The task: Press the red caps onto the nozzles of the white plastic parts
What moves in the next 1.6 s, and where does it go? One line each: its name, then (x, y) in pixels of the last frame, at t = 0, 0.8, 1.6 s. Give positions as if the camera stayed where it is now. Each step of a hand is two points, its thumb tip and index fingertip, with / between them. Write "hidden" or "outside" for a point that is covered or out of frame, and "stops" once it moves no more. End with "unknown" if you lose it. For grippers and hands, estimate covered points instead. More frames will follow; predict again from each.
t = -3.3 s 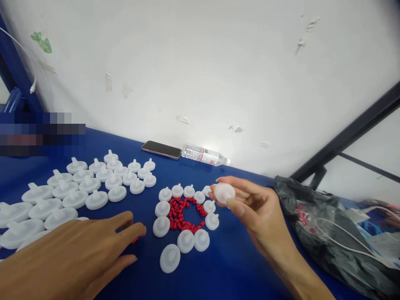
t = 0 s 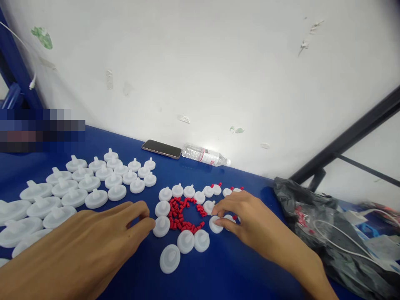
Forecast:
white plastic part with nozzle: (216, 223) (212, 208) (201, 237)
right hand: (215, 222)/(210, 220) (203, 206)/(204, 210) (176, 285)/(193, 230)

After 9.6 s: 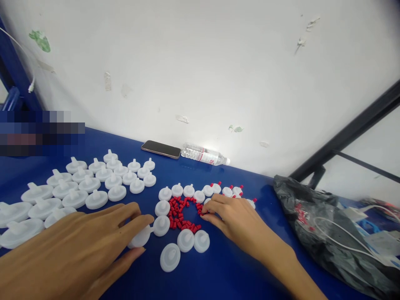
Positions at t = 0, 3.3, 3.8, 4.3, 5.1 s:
white plastic part with nozzle: (139, 236) (218, 227) stops
white plastic part with nozzle: (170, 257) (170, 257) (170, 257) (171, 257) (172, 247)
small red cap: (201, 214) (223, 220) hidden hidden hidden
small red cap: hidden hidden (206, 211) (204, 217) (195, 235)
right hand: (205, 214)/(203, 216) (224, 225)/(217, 229) (211, 215)/(205, 215) (206, 207)/(203, 211) (188, 235)/(189, 242)

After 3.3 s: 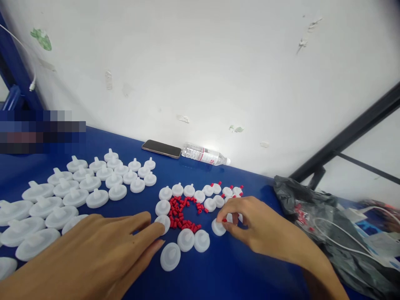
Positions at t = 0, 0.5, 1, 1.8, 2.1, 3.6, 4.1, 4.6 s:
white plastic part with nozzle: (170, 256) (170, 256) (172, 256) (173, 247) (173, 250) (187, 257) (212, 215) (234, 206)
small red cap: hidden (207, 211) (204, 217) (196, 234) hidden (200, 275) (219, 224) hidden
right hand: (225, 225)/(217, 229) (211, 215)/(205, 215) (207, 207)/(204, 211) (189, 234)/(190, 242) (181, 254)/(185, 255) outside/(181, 222) (202, 247)/(199, 210) (223, 191)/(223, 201)

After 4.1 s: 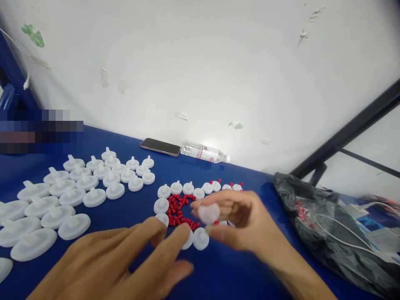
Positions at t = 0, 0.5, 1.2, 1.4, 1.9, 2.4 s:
white plastic part with nozzle: (209, 213) (232, 203) (229, 209) stops
white plastic part with nozzle: hidden hidden (229, 194) (230, 197) (196, 208) (170, 224)
right hand: (199, 246)/(196, 208) (221, 189)/(222, 198) (228, 198)/(223, 202) (225, 199)/(221, 199) (200, 204)/(200, 211) (208, 201)/(202, 204)

